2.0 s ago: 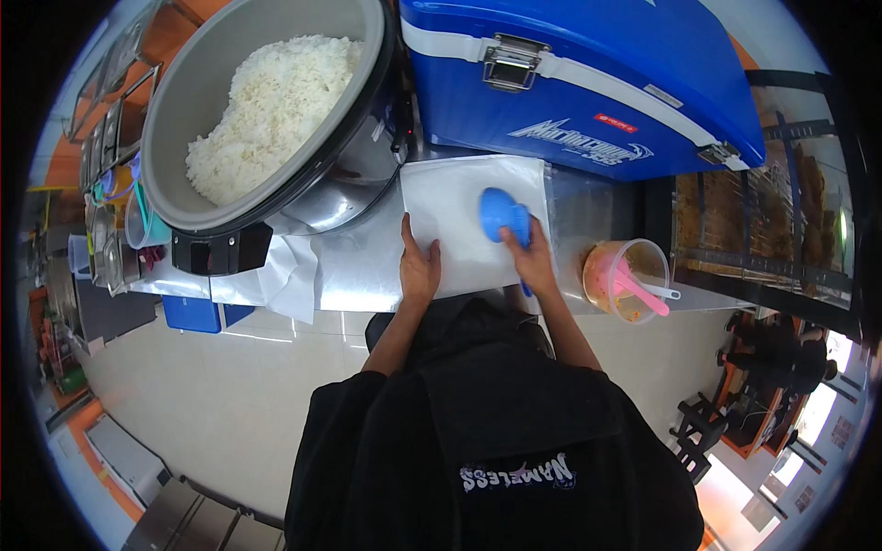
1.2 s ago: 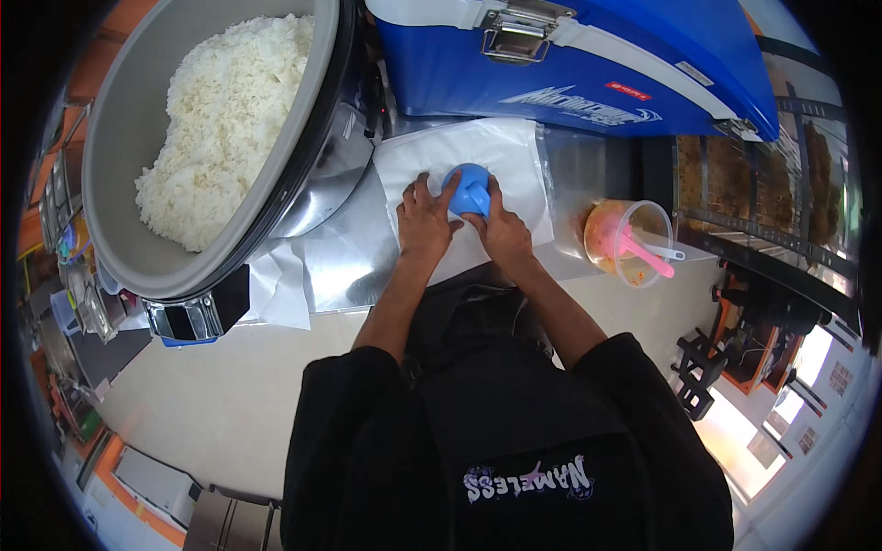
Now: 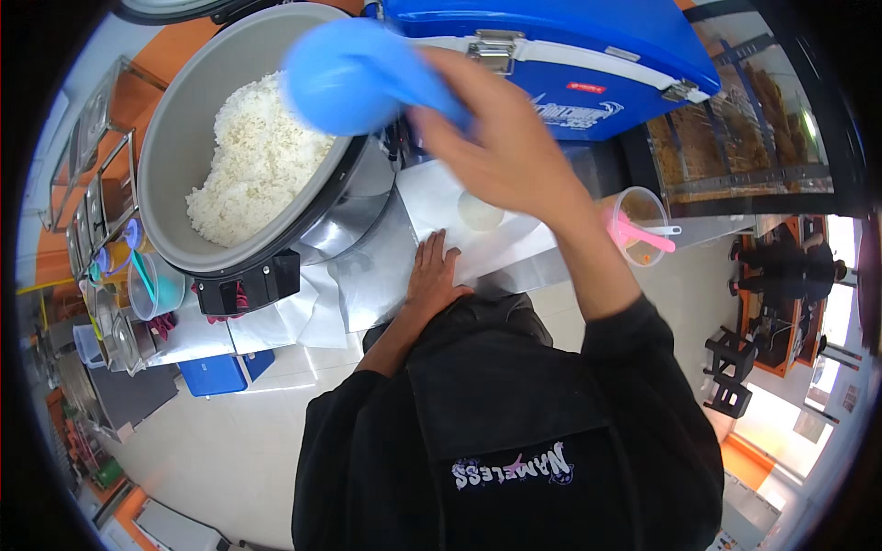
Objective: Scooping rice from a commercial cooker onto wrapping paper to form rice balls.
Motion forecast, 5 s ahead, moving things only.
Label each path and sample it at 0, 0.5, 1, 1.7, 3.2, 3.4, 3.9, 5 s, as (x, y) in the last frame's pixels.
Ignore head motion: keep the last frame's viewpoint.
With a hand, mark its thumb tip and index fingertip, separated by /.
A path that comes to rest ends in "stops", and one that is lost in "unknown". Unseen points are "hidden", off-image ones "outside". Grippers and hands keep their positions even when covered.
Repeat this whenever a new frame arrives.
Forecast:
blue plastic rice mold scoop: (351, 77) (311, 133) stops
white wrapping paper sheet: (473, 219) (473, 219) (476, 215) (479, 229) (493, 232) stops
left hand: (468, 286)/(457, 246) (465, 269)/(467, 255) (446, 261)/(444, 258) (427, 232)/(422, 238) (486, 230)/(481, 209) (486, 231)/(482, 213) (484, 231)/(481, 214) (480, 222)/(481, 215)
right hand: (418, 121)/(417, 76) (478, 208)/(479, 173) (531, 241)/(532, 238) (532, 214)/(533, 208) (534, 224)/(533, 209) (543, 239)/(538, 220) (542, 225)/(538, 215) (501, 264)/(489, 239)

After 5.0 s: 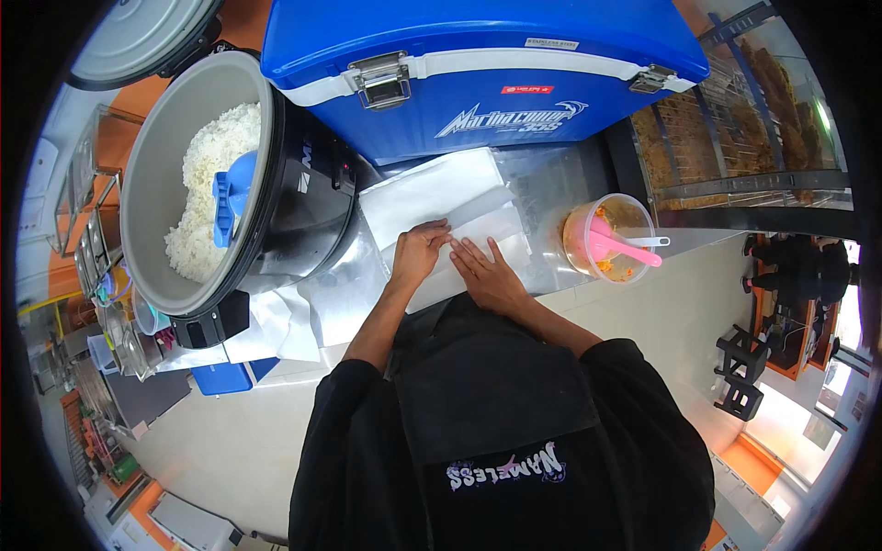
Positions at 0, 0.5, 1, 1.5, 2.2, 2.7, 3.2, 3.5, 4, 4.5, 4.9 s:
left hand: (446, 237)/(448, 229) (444, 230)/(444, 224) (442, 235)/(446, 227) (442, 251)/(450, 243) (465, 253)/(464, 221) (467, 258)/(475, 231) (469, 258)/(477, 232) (464, 258)/(475, 232) (467, 259)/(481, 236) (466, 256)/(472, 236) (464, 257)/(444, 227)
right hand: (469, 279)/(455, 253) (465, 275)/(450, 246) (466, 270)/(448, 242) (467, 255)/(456, 233) (486, 263)/(478, 245) (497, 247)/(485, 234) (509, 215)/(519, 198) (497, 250)/(486, 232) (477, 218)/(473, 209) (479, 252)/(474, 229) (482, 252)/(474, 228)

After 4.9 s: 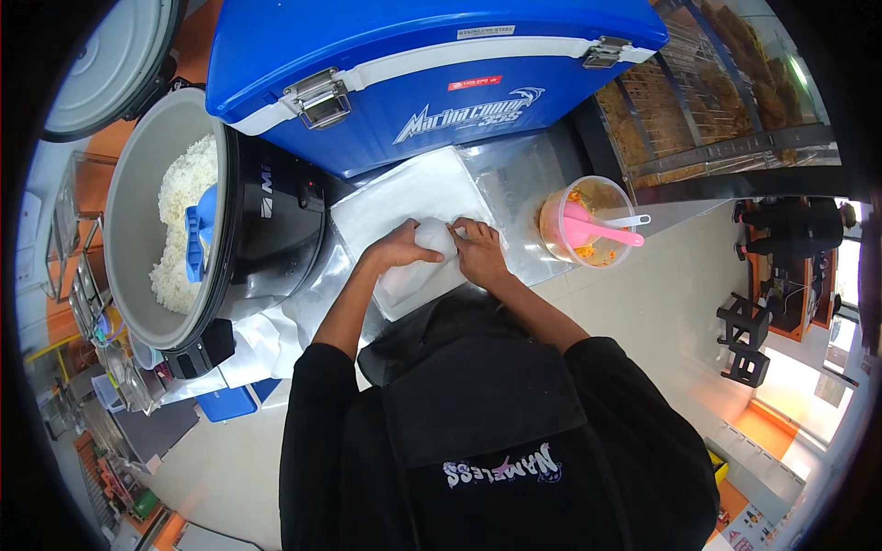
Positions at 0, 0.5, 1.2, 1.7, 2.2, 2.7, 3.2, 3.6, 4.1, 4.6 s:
white wrapping paper sheet: (430, 244) (436, 238) (427, 242) (438, 235) (428, 238) (414, 245) (422, 250) (426, 236) (475, 180) (513, 167)
left hand: (441, 259)/(420, 230) (446, 238)/(427, 223) (419, 265)/(401, 237) (433, 252)/(434, 232) (436, 253)/(433, 234) (417, 244)/(376, 237) (425, 244)/(407, 233) (422, 226)/(411, 211) (478, 156)/(460, 158) (432, 286)/(427, 263)
right hand: (461, 251)/(449, 228) (459, 228)/(448, 216) (418, 251)/(403, 221) (452, 260)/(445, 249) (439, 239)/(439, 229) (437, 247)/(438, 244) (445, 242)/(442, 237) (446, 238)/(437, 219) (487, 184)/(498, 177) (506, 180)/(542, 169)

